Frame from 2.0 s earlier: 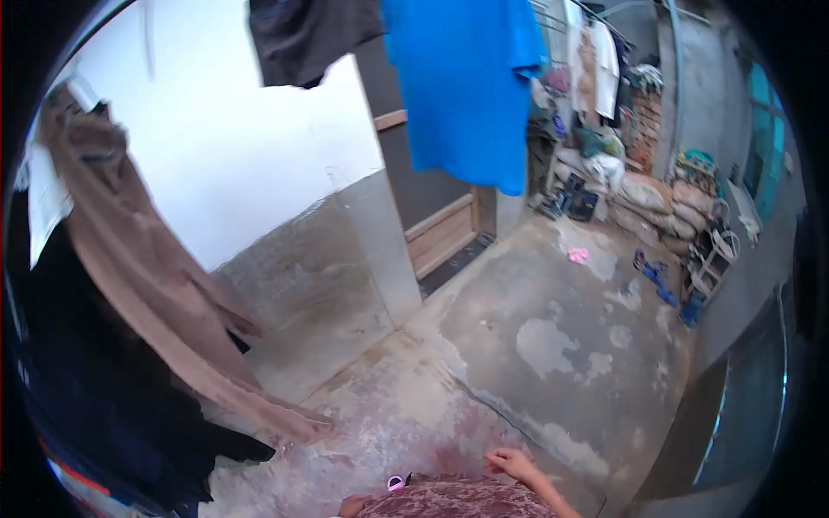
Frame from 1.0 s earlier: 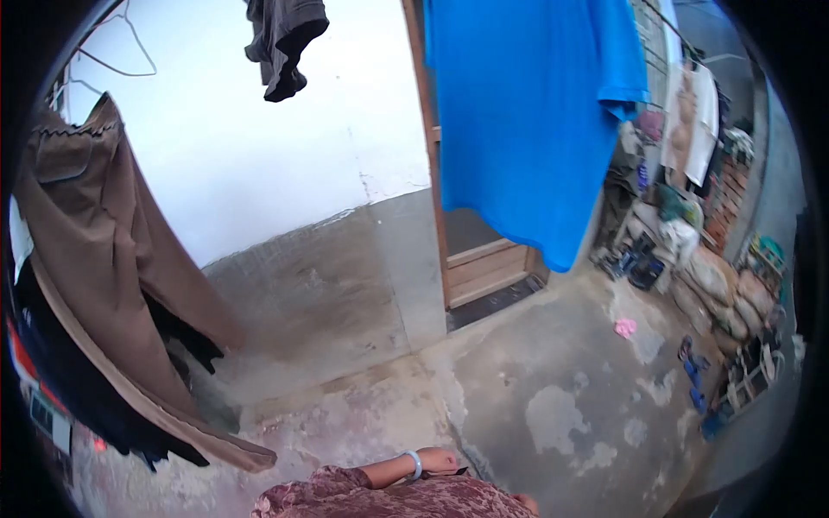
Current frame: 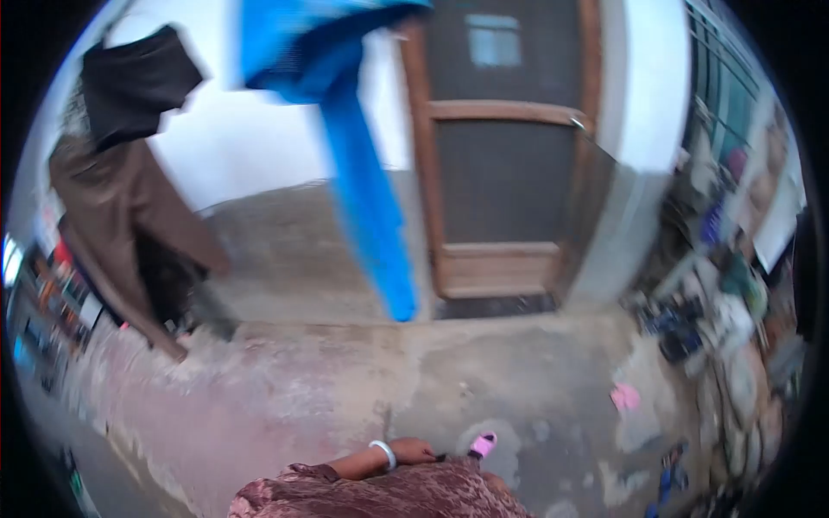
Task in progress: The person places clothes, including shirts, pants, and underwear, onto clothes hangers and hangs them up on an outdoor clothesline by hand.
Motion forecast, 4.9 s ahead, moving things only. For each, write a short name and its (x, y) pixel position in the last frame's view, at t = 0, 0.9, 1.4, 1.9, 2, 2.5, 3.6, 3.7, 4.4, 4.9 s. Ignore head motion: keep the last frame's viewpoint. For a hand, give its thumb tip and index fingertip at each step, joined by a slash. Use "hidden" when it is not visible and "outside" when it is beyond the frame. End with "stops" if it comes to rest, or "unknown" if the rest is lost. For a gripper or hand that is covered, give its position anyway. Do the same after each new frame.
pink underwear: (626, 398) (626, 398) (626, 398) (626, 398) (626, 398) (626, 398) (669, 370) (661, 368) (648, 301) (646, 338)
left hand: (434, 460)/(431, 458) (508, 358)/(508, 357) (530, 326)/(531, 322) (572, 362)/(564, 368) (595, 359)/(587, 363) (620, 406)/(611, 396) (613, 405)/(605, 402) (618, 400)/(611, 402) (641, 296)/(639, 296) (649, 363)/(640, 355)
right hand: (482, 485)/(487, 480) (556, 400)/(553, 401) (580, 351)/(578, 356) (615, 385)/(611, 385) (621, 389)/(617, 389) (637, 383)/(639, 385) (668, 376)/(667, 379) (669, 359)/(668, 364) (674, 336)/(669, 332) (651, 304)/(641, 306)

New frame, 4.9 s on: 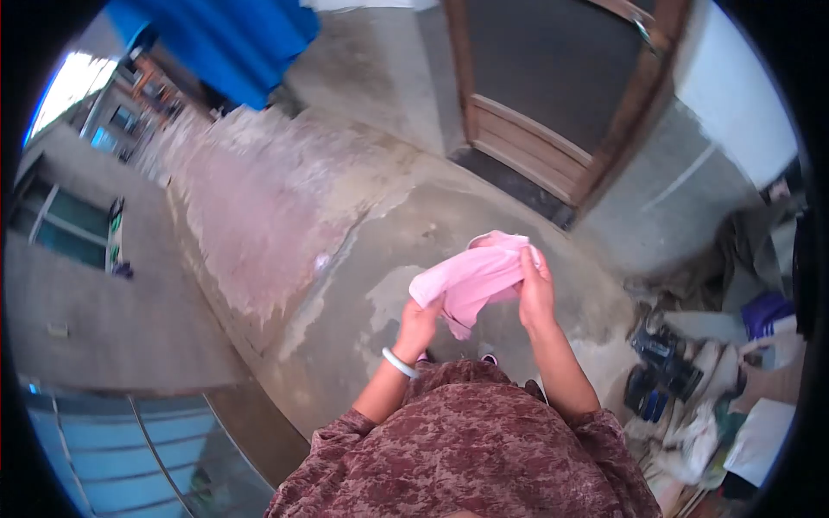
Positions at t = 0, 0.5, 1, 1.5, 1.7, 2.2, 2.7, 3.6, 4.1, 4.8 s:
pink underwear: (474, 276) (255, 302) (212, 276) (183, 205) (140, 162) (221, 176) (161, 116) (179, 32) (179, 11) (180, 2)
left hand: (445, 301)/(446, 282) (239, 308)/(253, 288) (222, 281)/(227, 269) (170, 235)/(169, 237) (141, 199)/(138, 192) (197, 194)/(200, 195) (149, 124)/(145, 123) (151, 27)/(150, 28) (131, 14)/(135, 10) (132, 6)/(137, 9)
right hand: (524, 250)/(516, 242) (299, 258)/(301, 240) (217, 243)/(209, 242) (216, 144)/(216, 144) (176, 116)/(173, 109) (268, 152)/(263, 155) (200, 75)/(203, 75) outside outside outside

